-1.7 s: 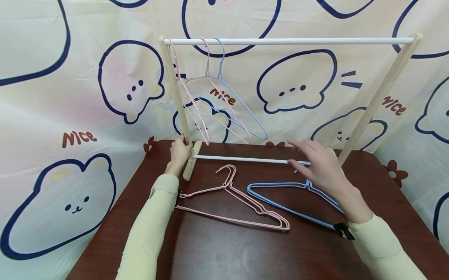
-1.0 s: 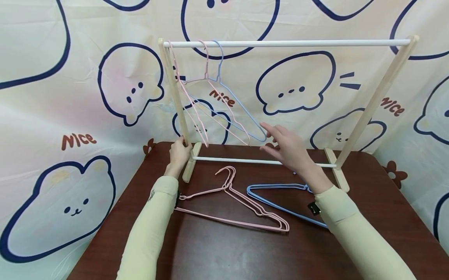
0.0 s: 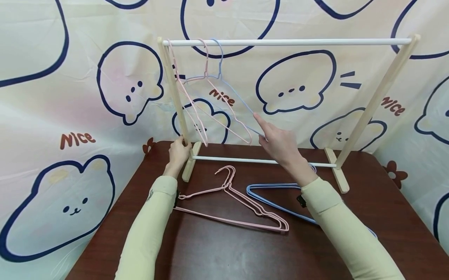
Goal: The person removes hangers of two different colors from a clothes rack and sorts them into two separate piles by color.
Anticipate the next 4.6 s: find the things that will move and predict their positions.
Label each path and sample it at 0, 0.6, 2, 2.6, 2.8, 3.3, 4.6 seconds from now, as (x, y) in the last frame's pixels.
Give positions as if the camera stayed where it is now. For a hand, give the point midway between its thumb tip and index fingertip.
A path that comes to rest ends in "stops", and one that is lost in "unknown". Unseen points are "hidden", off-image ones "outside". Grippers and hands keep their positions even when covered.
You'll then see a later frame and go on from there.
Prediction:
blue wire hanger: (226, 96) (237, 88) (302, 131) (303, 160) (305, 170) (310, 181) (309, 198)
right hand: (253, 125) (267, 124) (334, 173) (345, 198) (350, 208) (358, 211) (355, 223)

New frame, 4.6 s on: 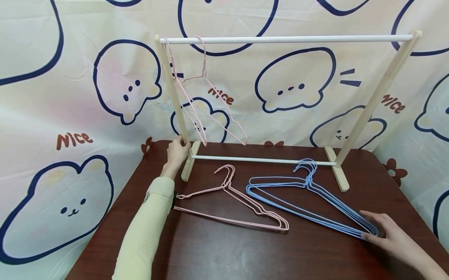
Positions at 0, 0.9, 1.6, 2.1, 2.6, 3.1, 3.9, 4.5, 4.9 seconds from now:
pink wire hanger: (209, 98) (209, 98) (209, 98) (209, 98) (209, 98) (209, 98) (212, 99) (217, 96) (222, 100)
right hand: (355, 222) (317, 185) (271, 155) (243, 140) (231, 133) (229, 133) (230, 130) stops

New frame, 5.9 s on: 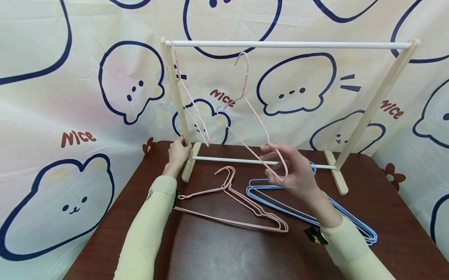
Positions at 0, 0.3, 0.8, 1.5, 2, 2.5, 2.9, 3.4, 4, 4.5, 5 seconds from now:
pink wire hanger: (249, 124) (249, 143) (239, 168) (226, 192) (232, 190) (231, 201) stops
pink wire hanger: (189, 100) (189, 100) (189, 100) (189, 100) (189, 100) (189, 100) (189, 100) (189, 100) (191, 99) (191, 97) (199, 89)
right hand: (263, 158) (265, 176) (264, 199) (260, 213) (266, 210) (266, 219) (254, 198) (222, 155) (196, 132) (197, 123) (206, 115)

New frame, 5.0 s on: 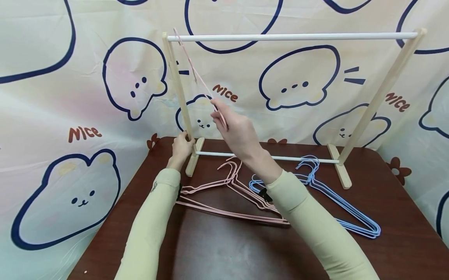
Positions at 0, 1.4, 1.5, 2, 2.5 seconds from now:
pink wire hanger: (201, 85) (235, 135) (235, 143) (230, 177) (231, 188)
left hand: (188, 137) (174, 146) (173, 147) (173, 151) (172, 155)
right hand: (207, 110) (259, 156) (261, 162) (261, 185) (263, 194)

